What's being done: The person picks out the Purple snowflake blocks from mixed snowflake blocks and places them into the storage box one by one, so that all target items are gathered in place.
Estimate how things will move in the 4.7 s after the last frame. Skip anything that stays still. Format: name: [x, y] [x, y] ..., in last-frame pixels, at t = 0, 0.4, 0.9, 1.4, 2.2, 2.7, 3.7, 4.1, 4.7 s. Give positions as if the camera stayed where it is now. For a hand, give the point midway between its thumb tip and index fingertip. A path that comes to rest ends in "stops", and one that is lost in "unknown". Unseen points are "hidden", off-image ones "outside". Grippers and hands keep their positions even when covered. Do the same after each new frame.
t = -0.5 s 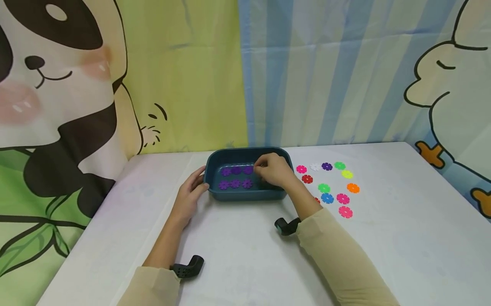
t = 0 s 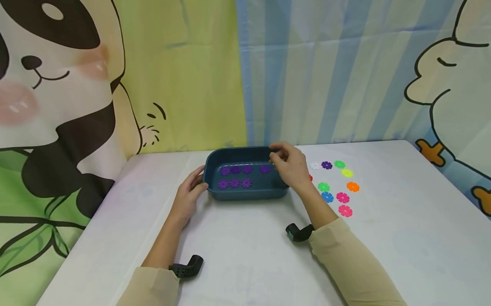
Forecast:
right hand: [268, 151] [285, 143] [296, 141] [311, 136] [325, 148] [327, 162] [327, 167] [326, 166] [329, 161]

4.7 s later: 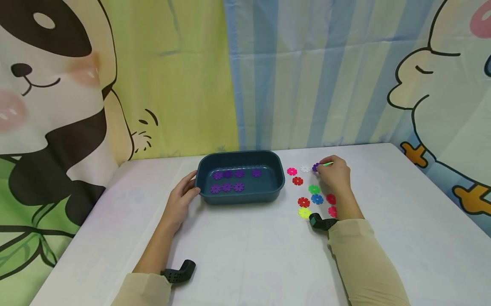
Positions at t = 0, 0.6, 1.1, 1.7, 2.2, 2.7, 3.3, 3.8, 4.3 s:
purple snowflake block: [316, 167] [314, 154] [310, 151] [300, 150] [288, 152] [269, 158] [253, 169] [248, 179] [251, 186]
right hand: [319, 164] [318, 151] [315, 148] [303, 147] [290, 149] [271, 155] [252, 167] [248, 178] [251, 180]

